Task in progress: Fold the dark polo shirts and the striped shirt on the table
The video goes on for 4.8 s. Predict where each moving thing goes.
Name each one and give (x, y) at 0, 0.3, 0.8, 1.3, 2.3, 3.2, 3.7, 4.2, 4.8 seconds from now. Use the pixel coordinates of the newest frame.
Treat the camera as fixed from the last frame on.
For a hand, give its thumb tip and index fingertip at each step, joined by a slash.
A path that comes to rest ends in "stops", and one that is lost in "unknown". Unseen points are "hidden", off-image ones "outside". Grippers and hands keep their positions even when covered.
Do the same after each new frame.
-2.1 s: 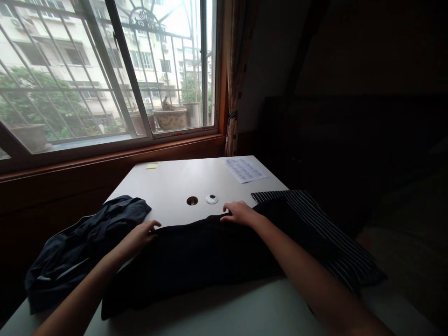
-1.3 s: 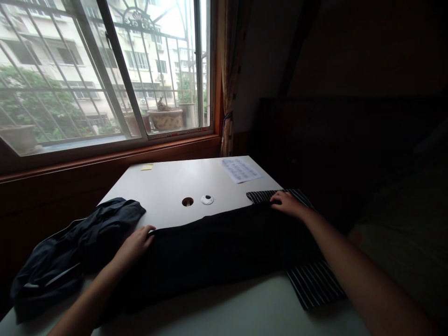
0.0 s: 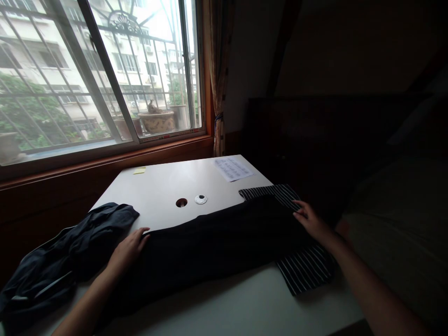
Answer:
black garment: (210, 248) (209, 249) (210, 248) (210, 248) (210, 248) (210, 248) (210, 248) (210, 249) (194, 257)
left hand: (147, 237)/(149, 230) (166, 238)/(170, 226) (172, 257)/(177, 238) (186, 261)/(190, 239) (152, 257)/(152, 238) (176, 249)/(177, 231) (165, 252)/(168, 234) (122, 284)/(130, 262) (101, 285)/(113, 273)
right hand: (295, 213)/(294, 202) (294, 218)/(291, 206) (293, 220)/(287, 210) (250, 217)/(245, 205) (265, 206)/(265, 199) (246, 206)/(242, 198) (273, 205)/(273, 197) (293, 224)/(300, 230) (251, 197)/(252, 198)

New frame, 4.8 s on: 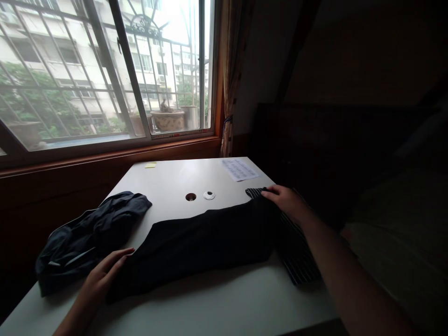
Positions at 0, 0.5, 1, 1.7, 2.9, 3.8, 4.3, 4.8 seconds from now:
black garment: (206, 243) (187, 248) (183, 254) (219, 253) stops
left hand: (125, 259)/(132, 251) (124, 262)/(130, 256) (129, 260)/(132, 256) (194, 250)/(204, 248) (177, 236)/(178, 233) (186, 234)/(183, 236) (188, 238)/(186, 234) (188, 229)/(187, 224)
right hand: (262, 192)/(262, 194) (146, 274)/(145, 263) (228, 246)/(226, 226) (245, 230)/(242, 228) (185, 233)/(183, 228) (228, 296)/(222, 293) (233, 307)/(224, 296) (235, 287)/(229, 281)

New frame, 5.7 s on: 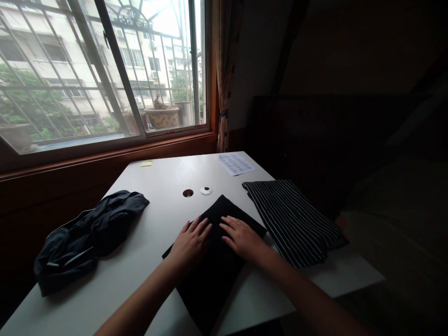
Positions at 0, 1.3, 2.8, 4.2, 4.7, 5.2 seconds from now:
left hand: (205, 240)/(212, 226) (178, 232)/(177, 228) (204, 237)/(204, 220) (214, 272)/(220, 248) (211, 275)/(214, 250) (205, 275)/(206, 248)
right hand: (225, 238)/(218, 227) (208, 321)/(211, 309) (216, 218)/(212, 206) unknown

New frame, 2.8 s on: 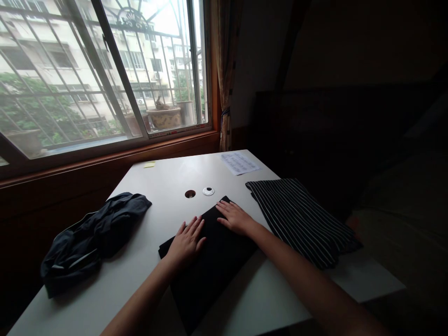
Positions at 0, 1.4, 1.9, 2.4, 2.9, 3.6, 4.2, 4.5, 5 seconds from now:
left hand: (205, 238)/(205, 221) (216, 276)/(222, 251) (213, 279)/(216, 253) (207, 279)/(208, 251) (235, 280)/(238, 249) (234, 300)/(236, 256) (198, 263)/(204, 253) (200, 227)/(202, 216) (205, 224)/(205, 216)

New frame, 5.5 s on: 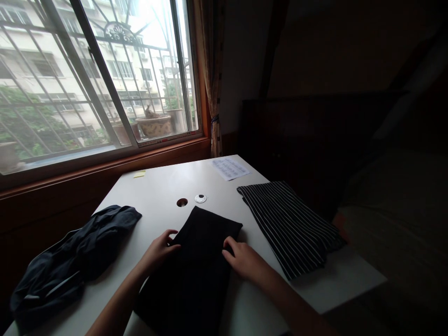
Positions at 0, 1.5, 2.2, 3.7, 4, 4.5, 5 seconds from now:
black garment: (196, 270) (198, 272) (198, 272) (221, 266) (250, 245) (290, 221) (299, 206)
left hand: (180, 244)/(178, 234) (165, 235)/(162, 223) (152, 237)/(147, 225) (182, 228)/(175, 214) (201, 211)/(194, 197) (241, 188)/(234, 176) (250, 168)/(239, 161)
right hand: (224, 251)/(224, 250) (194, 222)/(195, 210) (212, 221)/(209, 216) (237, 247)/(230, 230) (261, 227)/(254, 214) (301, 200)/(297, 190) (310, 178)/(307, 169)

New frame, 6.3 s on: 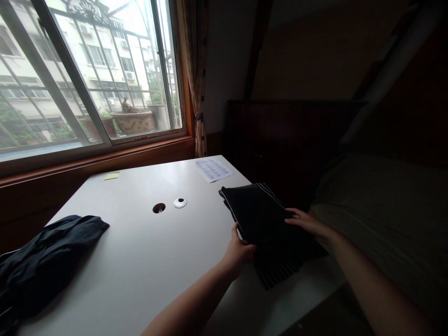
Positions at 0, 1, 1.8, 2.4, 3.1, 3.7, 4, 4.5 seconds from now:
left hand: (258, 248)/(237, 223) (262, 258)/(269, 250) (223, 280)/(233, 280) (194, 275)/(203, 275) stops
right hand: (284, 219)/(282, 210) (263, 194)/(260, 188) (227, 213)/(221, 203) (217, 208)/(214, 200) (251, 202)/(255, 196) (235, 210)/(236, 199) (224, 200)/(226, 188) (221, 202)/(222, 192)

